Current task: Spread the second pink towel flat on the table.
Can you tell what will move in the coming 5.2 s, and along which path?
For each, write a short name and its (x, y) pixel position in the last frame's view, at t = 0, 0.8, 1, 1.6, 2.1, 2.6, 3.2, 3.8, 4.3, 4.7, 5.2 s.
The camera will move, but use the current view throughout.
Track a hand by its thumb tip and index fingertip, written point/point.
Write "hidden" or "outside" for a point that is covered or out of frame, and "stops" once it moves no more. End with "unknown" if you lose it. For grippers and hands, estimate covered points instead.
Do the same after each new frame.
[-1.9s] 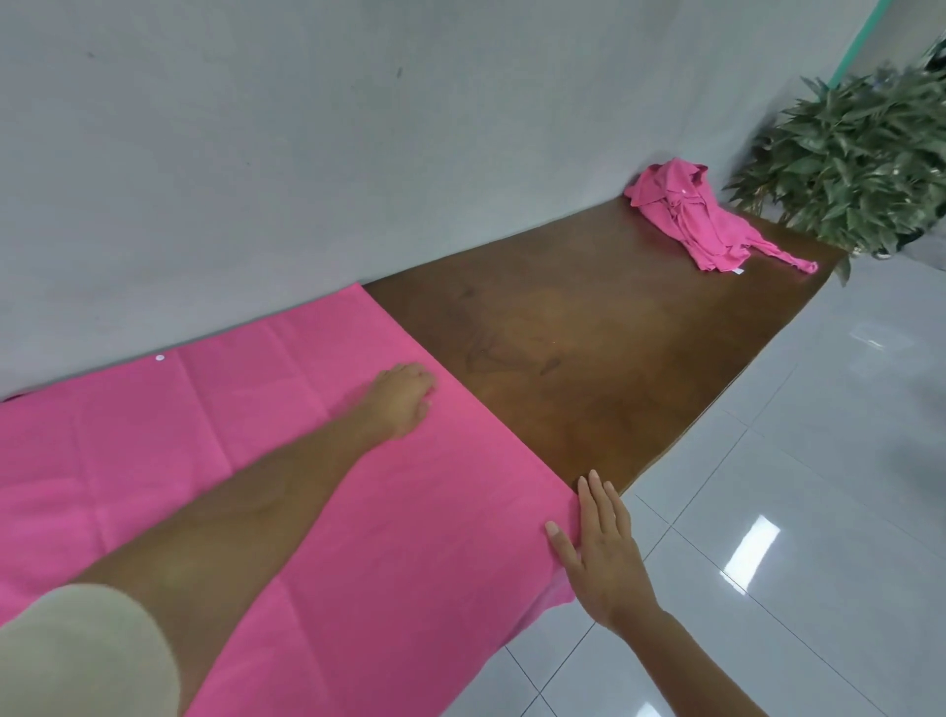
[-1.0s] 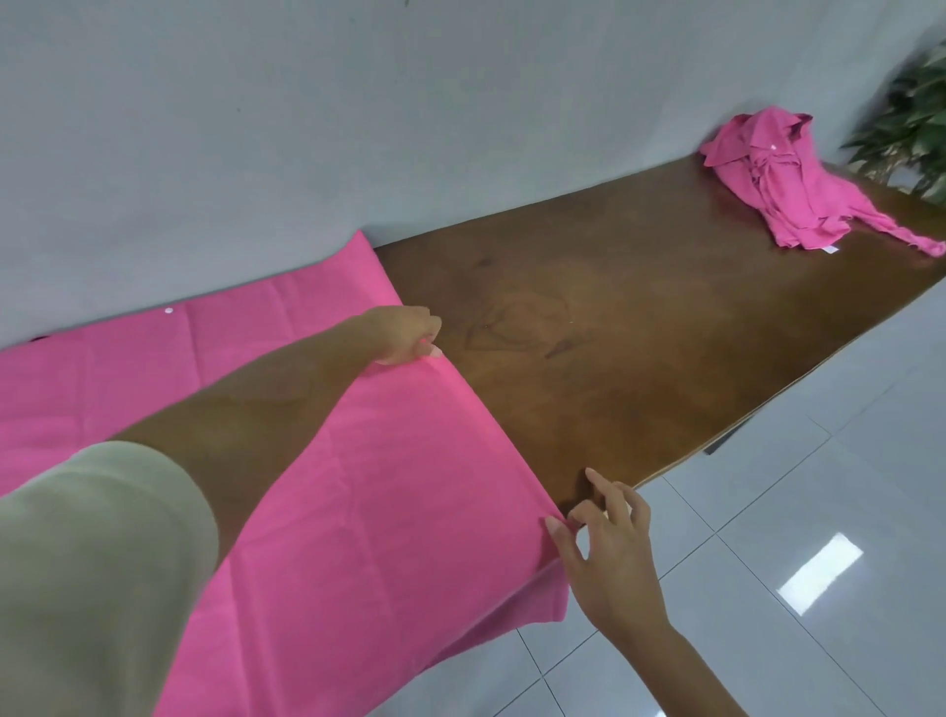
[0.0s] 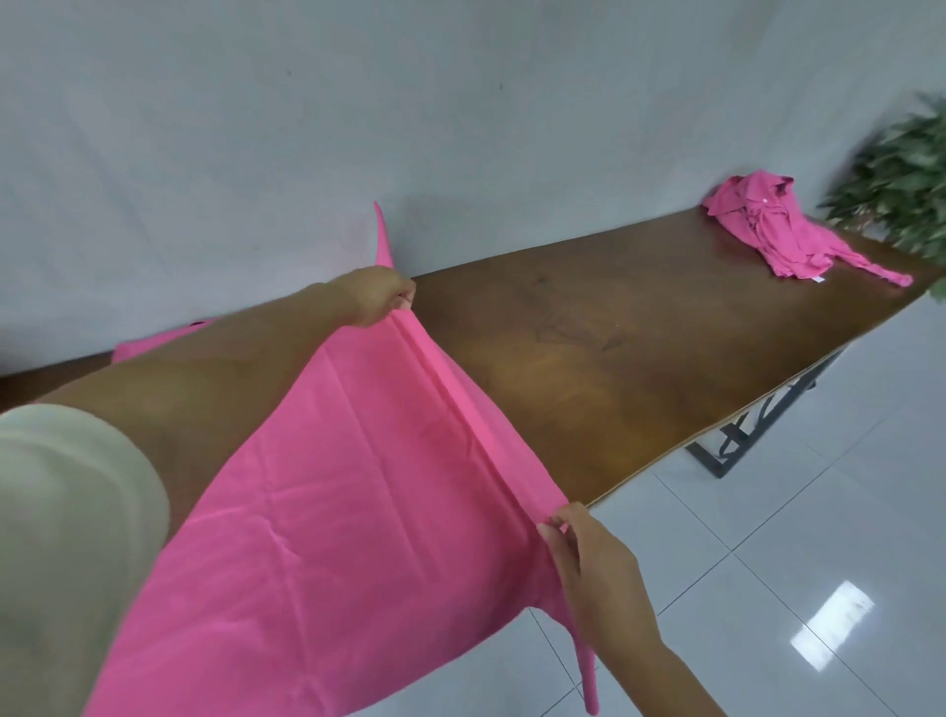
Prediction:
large pink towel: (325, 503) (267, 554) (254, 538) (261, 531) (219, 557) (262, 531) (257, 531) (263, 544) (260, 533) (245, 542) (245, 542)
left hand: (395, 300)/(392, 312) (198, 340)/(200, 340) (139, 340)/(144, 338) (44, 475)/(36, 486) (231, 584)/(233, 552) (285, 603)/(288, 557) (279, 604)/(283, 561) (282, 603)/(283, 563) (283, 603)/(282, 563) (285, 612)/(282, 569) (257, 585)/(260, 556)
right hand: (545, 526)/(548, 539) outside outside outside outside (425, 705)/(417, 675) (463, 709)/(453, 706) outside (475, 714)/(472, 714) (495, 655)/(489, 651) (367, 538)/(355, 539)

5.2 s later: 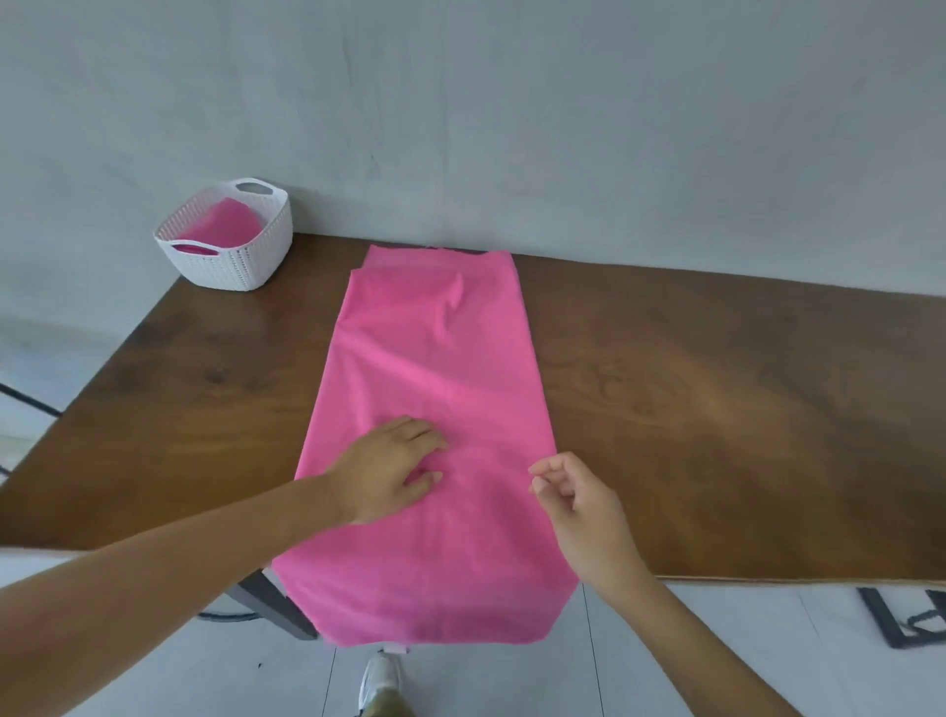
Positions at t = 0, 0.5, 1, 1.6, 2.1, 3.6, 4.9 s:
large pink towel: (432, 436) (435, 392) (431, 380) (433, 365) (435, 357) (431, 347) (443, 482)
left hand: (436, 471)/(440, 449) (389, 283)/(381, 255) (411, 341)/(405, 350) (394, 308)/(379, 309) (378, 294)/(370, 296) (364, 237)/(355, 242) (356, 379)/(349, 391)
right hand: (538, 484)/(530, 479) (495, 378)/(486, 370) (490, 347)/(481, 342) (452, 276)/(413, 267) (486, 278)/(486, 283) (532, 247)/(534, 257) (554, 447)/(553, 444)

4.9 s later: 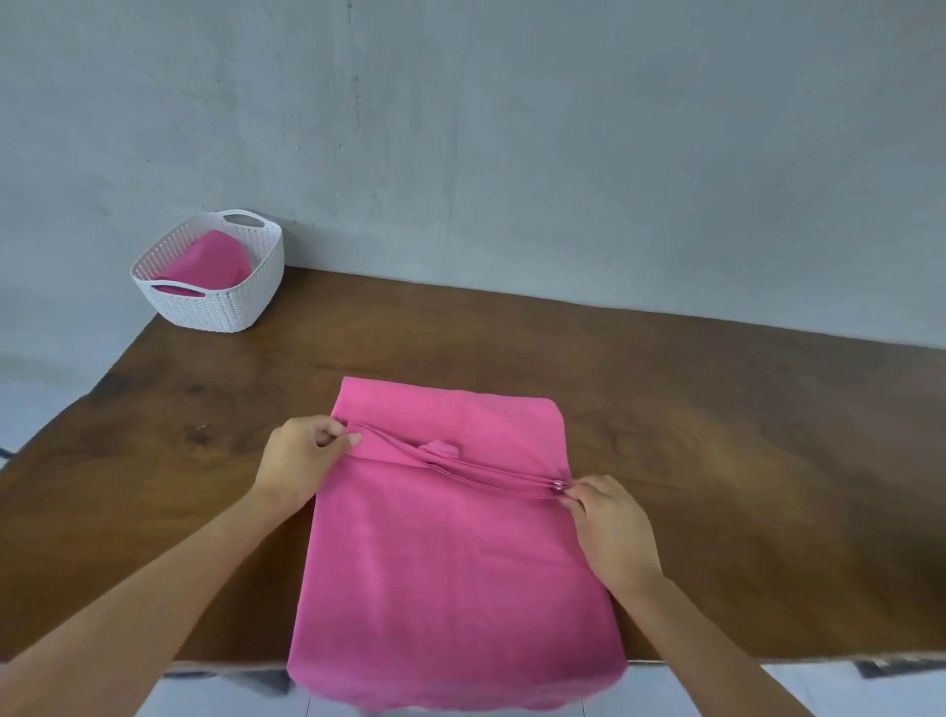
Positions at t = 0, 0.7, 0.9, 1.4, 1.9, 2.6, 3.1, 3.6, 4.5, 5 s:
large pink towel: (455, 554) (483, 632) (481, 704) outside outside (489, 668) (481, 609) (482, 593) (503, 538) (498, 470)
left hand: (359, 438)/(352, 453) (370, 716)/outside outside outside outside (368, 630)/(367, 643) (362, 533)/(363, 540) (371, 453)/(360, 463) (399, 374)/(377, 387) (413, 325)/(393, 339)
right hand: (569, 509)/(568, 506) outside outside outside outside (683, 670)/(690, 689) (617, 554)/(620, 564) (599, 481)/(604, 488) (586, 386)/(595, 399) (575, 330)/(583, 342)

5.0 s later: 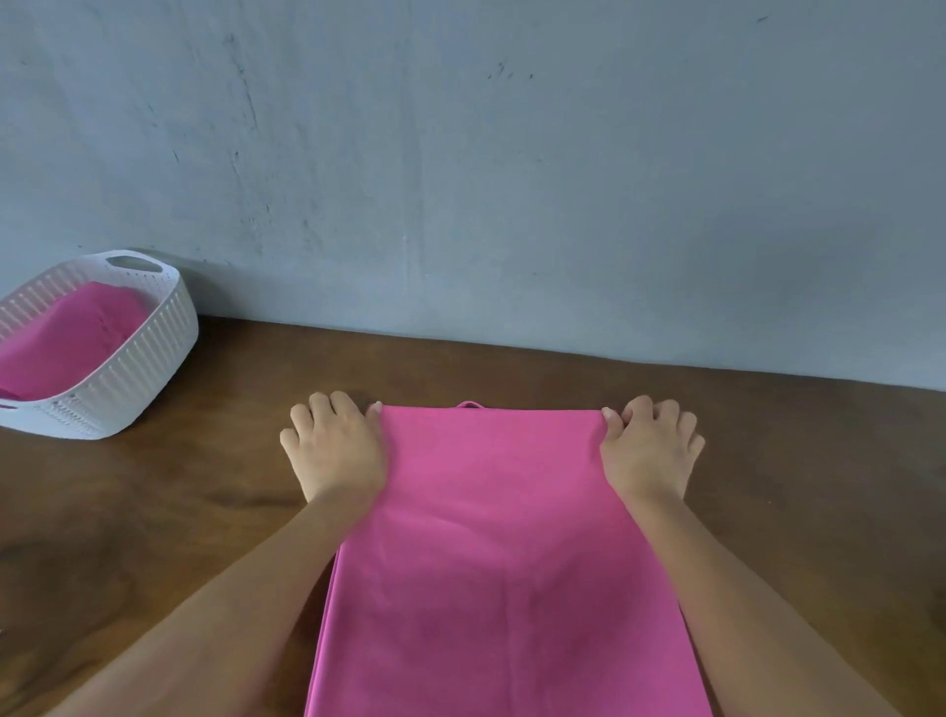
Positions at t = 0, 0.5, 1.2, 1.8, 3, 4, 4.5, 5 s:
large pink towel: (506, 577) (497, 513) (491, 563) (491, 563) (491, 563) (480, 625) (496, 667) outside
left hand: (370, 412)/(342, 432) (391, 342)/(365, 357) (412, 343)/(376, 345) (534, 504)/(516, 437) (524, 507)/(523, 460) (646, 571)/(648, 558) (632, 550)/(615, 518) (627, 546)/(595, 501)
right hand: (614, 412)/(626, 429) (608, 355)/(628, 367) (596, 399)/(618, 382) (602, 503)/(630, 455) outside outside outside outside

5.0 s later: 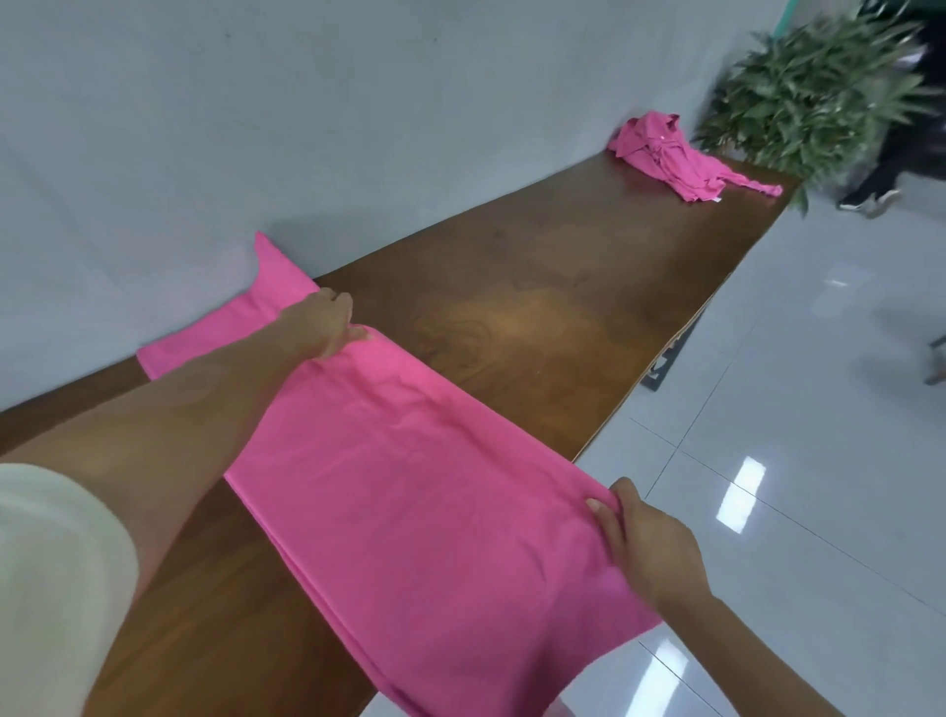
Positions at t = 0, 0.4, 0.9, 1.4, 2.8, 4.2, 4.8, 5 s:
large pink towel: (414, 488) (392, 514) (332, 521) (334, 555) (334, 555) (253, 459) stops
left hand: (368, 328)/(340, 322) (306, 344)/(278, 333) (218, 442)/(197, 428) (331, 474)/(317, 422) (259, 518)/(252, 514) (164, 381)/(163, 387) (131, 400)/(130, 412) (132, 411)/(126, 427)
right hand: (596, 499)/(618, 511) (570, 569)/(602, 576) outside outside/(475, 691) (453, 531)/(436, 504) (222, 341)/(177, 337) (229, 345)/(215, 359) (228, 354)/(220, 362)

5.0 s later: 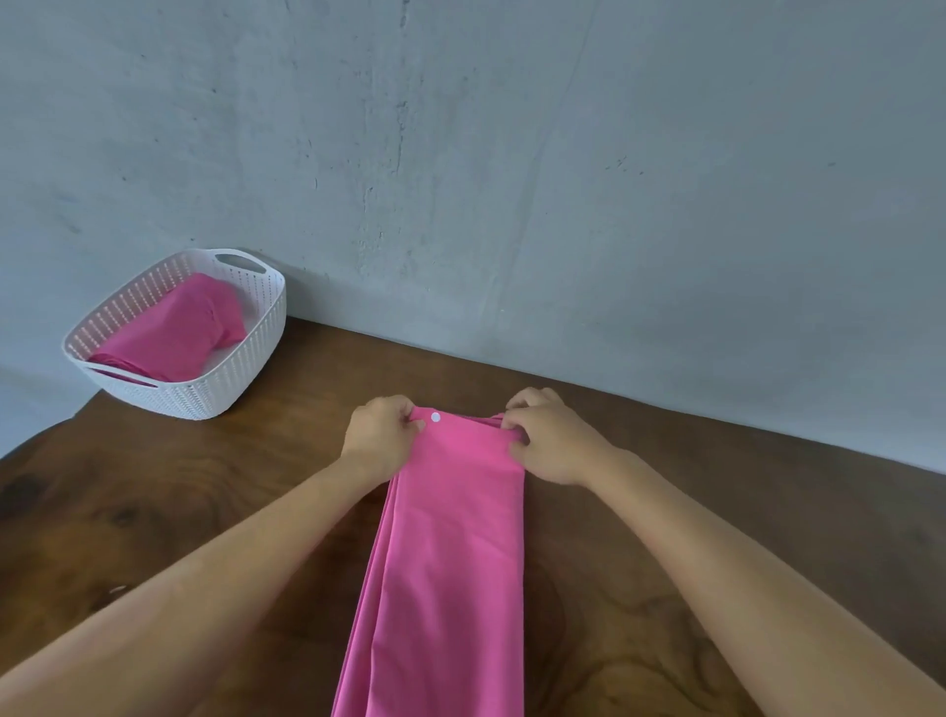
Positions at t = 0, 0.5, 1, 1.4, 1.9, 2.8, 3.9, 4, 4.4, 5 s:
large pink towel: (446, 569) (448, 580) (445, 595) (436, 631) (424, 702) outside hidden hidden hidden outside
left hand: (413, 418)/(399, 433) (433, 425)/(407, 429) (438, 431)/(420, 439) (431, 421)/(428, 427) (446, 454)/(430, 444) outside unknown
right hand: (517, 443)/(504, 439) (513, 443)/(510, 446) (515, 472)/(504, 452) (540, 476)/(523, 451) (554, 503)/(572, 502) outside outside outside outside outside

